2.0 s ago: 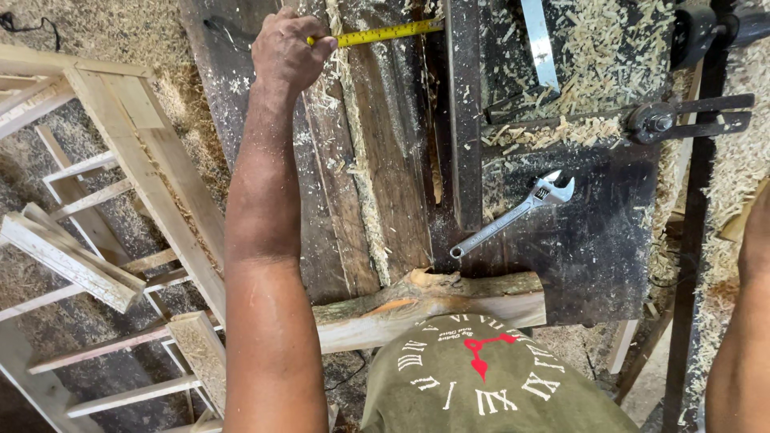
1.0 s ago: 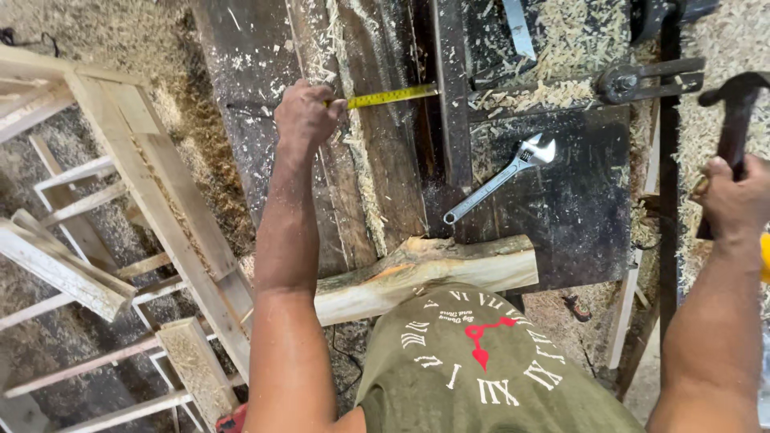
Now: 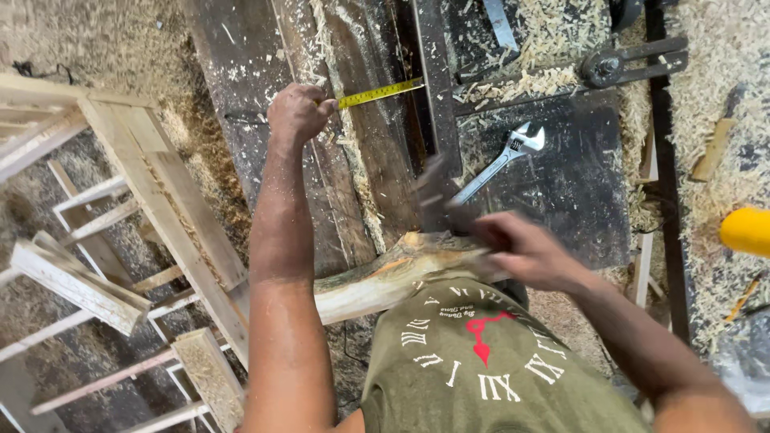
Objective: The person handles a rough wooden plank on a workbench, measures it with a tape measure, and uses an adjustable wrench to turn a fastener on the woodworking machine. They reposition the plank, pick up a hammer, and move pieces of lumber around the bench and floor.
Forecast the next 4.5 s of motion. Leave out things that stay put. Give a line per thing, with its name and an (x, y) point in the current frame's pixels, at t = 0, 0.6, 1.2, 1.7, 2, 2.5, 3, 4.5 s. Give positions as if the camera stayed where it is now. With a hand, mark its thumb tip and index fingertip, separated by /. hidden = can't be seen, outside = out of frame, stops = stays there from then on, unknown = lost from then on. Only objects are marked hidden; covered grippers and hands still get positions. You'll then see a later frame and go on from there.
yellow tape measure: (350, 101) (350, 101) (350, 101) (350, 100) (350, 100) (351, 100) (347, 114) (340, 196)
claw hammer: (455, 212) (417, 189) (417, 184) (418, 181) (419, 186) (587, 211) (584, 234) (584, 234)
left hand: (335, 104)/(328, 105) (337, 105)/(326, 109) (337, 103)/(328, 109) (335, 103)/(325, 112) (337, 102)/(325, 111) (338, 102)/(325, 107) (337, 119)/(330, 115) (474, 184)/(471, 166)
right hand: (491, 255)/(482, 227) (428, 229)/(437, 211) (427, 223)/(436, 207) (428, 221)/(437, 205) (433, 228)/(438, 210) (568, 233)/(583, 225) (593, 127)/(623, 98) (576, 64)/(593, 73)

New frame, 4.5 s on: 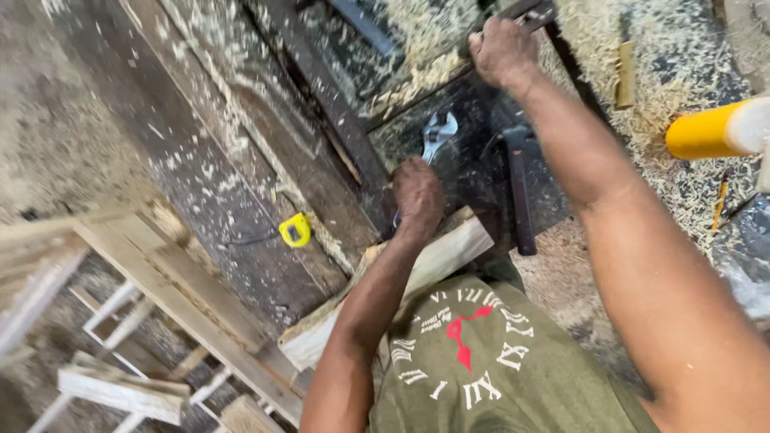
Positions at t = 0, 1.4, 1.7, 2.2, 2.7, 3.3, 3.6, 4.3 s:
silver adjustable wrench: (430, 150) (496, 102) (498, 100) (501, 101) (498, 102) (508, 69) (473, 84) (479, 93)
left hand: (426, 176)/(417, 161) (489, 109)/(496, 112) (493, 106)/(499, 112) (492, 108)/(501, 113) (489, 106)/(499, 115) (495, 97)/(488, 105) (465, 96)/(449, 126) (464, 86)/(472, 112)
right hand: (473, 36)/(494, 37) (485, 57)/(481, 74) (483, 54)/(482, 68) (486, 55)/(484, 72) (488, 54)/(484, 78) (487, 54)/(480, 79) (480, 58)/(480, 89) (481, 57)/(478, 87)

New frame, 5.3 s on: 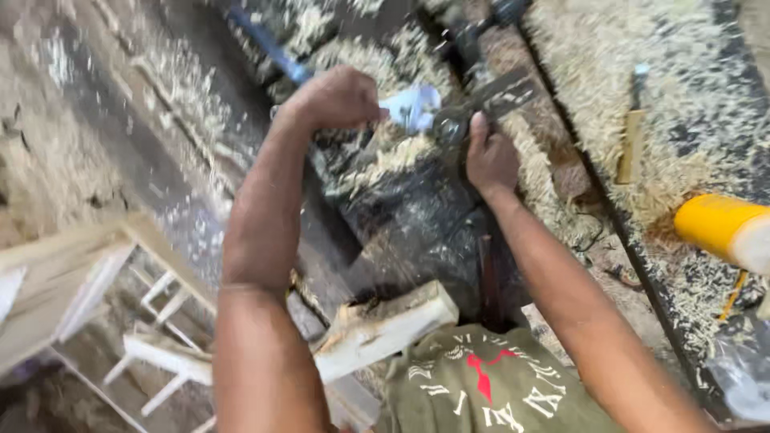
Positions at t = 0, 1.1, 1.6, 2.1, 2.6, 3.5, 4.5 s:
silver adjustable wrench: (395, 108) (360, 52) (312, 12) (417, 30) (420, 24) (454, 194) (458, 183)
left hand: (387, 110)/(373, 109) (361, 37)/(368, 55) (303, 21)/(301, 39) (423, 21)/(426, 22) (423, 9)/(447, 14) (456, 196)/(467, 213) (463, 181)/(469, 201)

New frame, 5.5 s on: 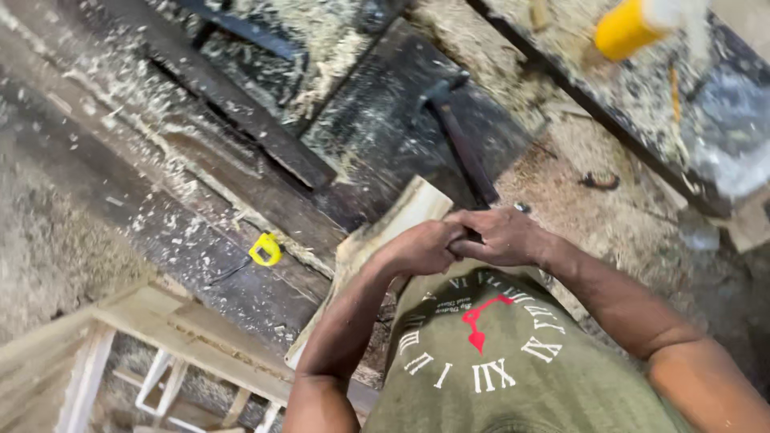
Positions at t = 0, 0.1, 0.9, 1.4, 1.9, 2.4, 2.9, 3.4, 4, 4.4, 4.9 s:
yellow tape measure: (266, 250) (266, 250) (266, 250) (266, 250) (263, 240) (420, 241) (632, 137) (661, 80) (668, 82) stops
silver adjustable wrench: (472, 231) (481, 248) (464, 197) hidden hidden hidden hidden hidden hidden hidden hidden
rough wooden plank: (359, 259) (359, 259) (385, 272) (402, 271) (407, 278) (407, 278) (425, 284) (371, 259) (357, 280) stops
left hand: (451, 254)/(462, 240) (460, 261)/(464, 252) (363, 256)/(324, 246) (364, 248)/(329, 241) (274, 241)/(235, 230) (410, 251)/(400, 223) (451, 222)/(422, 191) (379, 273)/(320, 247) (459, 191)/(440, 173) (507, 96)/(499, 95) (502, 109)/(493, 107)
right hand: (455, 245)/(448, 219) (469, 255)/(467, 243) (460, 197)/(457, 201) (437, 185)/(434, 179) (456, 190)/(447, 178) (472, 232)/(466, 227) (608, 139)/(597, 142) (657, 86)/(660, 77) (518, 149)/(510, 165) (510, 147)/(484, 166) (500, 154)/(484, 168)

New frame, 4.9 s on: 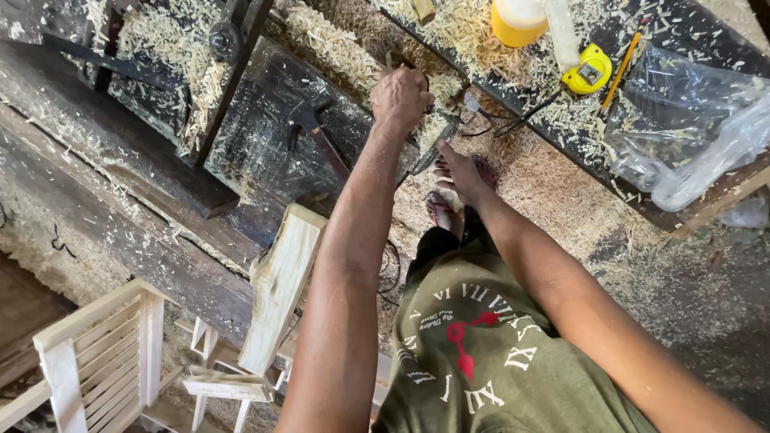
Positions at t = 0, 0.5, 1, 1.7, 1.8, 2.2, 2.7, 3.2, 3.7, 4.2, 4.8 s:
rough wooden plank: (279, 289) (279, 289) (279, 289) (293, 250) (296, 250) (322, 284) (279, 253) (249, 217) (236, 208) (224, 201) (201, 193)
left hand: (430, 97)/(421, 95) (432, 97)/(424, 95) (410, 78)/(406, 80) (301, 306)/(251, 290) (302, 300)/(268, 292) (371, 338)/(338, 333) (384, 304)/(329, 293) (370, 255)/(305, 263) (364, 247)/(300, 256) (342, 234)/(285, 246) (320, 227)/(266, 232)
right hand: (441, 144)/(439, 154) (438, 141)/(439, 159) (474, 147)/(466, 171) (479, 175)/(494, 167) (448, 175)/(458, 170) (347, 299)/(358, 287) (321, 256)/(317, 204) (306, 239)/(295, 179) (298, 234)/(286, 175) (285, 225)/(273, 164) (265, 211)/(246, 144)

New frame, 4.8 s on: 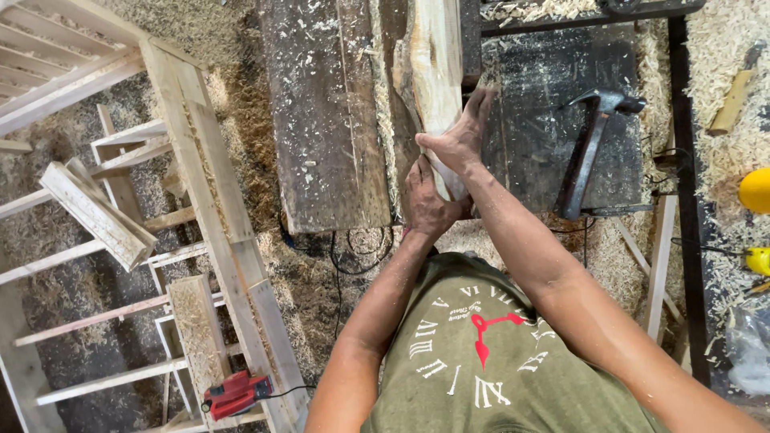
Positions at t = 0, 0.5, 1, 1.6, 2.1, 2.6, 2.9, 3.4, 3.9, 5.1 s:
rough wooden plank: (433, 72) (434, 55) (436, 62) (433, 52) (434, 24) outside outside outside outside outside
left hand: (474, 193)/(426, 152) (475, 173)/(432, 134) (452, 200)/(421, 136) (442, 175)/(427, 129) (440, 153)/(428, 104) (444, 127)/(430, 76) (445, 110)/(430, 58) (442, 80)/(429, 30) (442, 59)/(427, 11) outside
right hand: (419, 136)/(489, 81) (420, 122)/(493, 73) (433, 114)/(494, 76) (443, 103)/(490, 70) (465, 111)/(493, 80) (472, 110)/(479, 79) (475, 111)/(481, 79) (475, 114)/(480, 84) (477, 123)/(489, 80) (490, 139)/(508, 109)

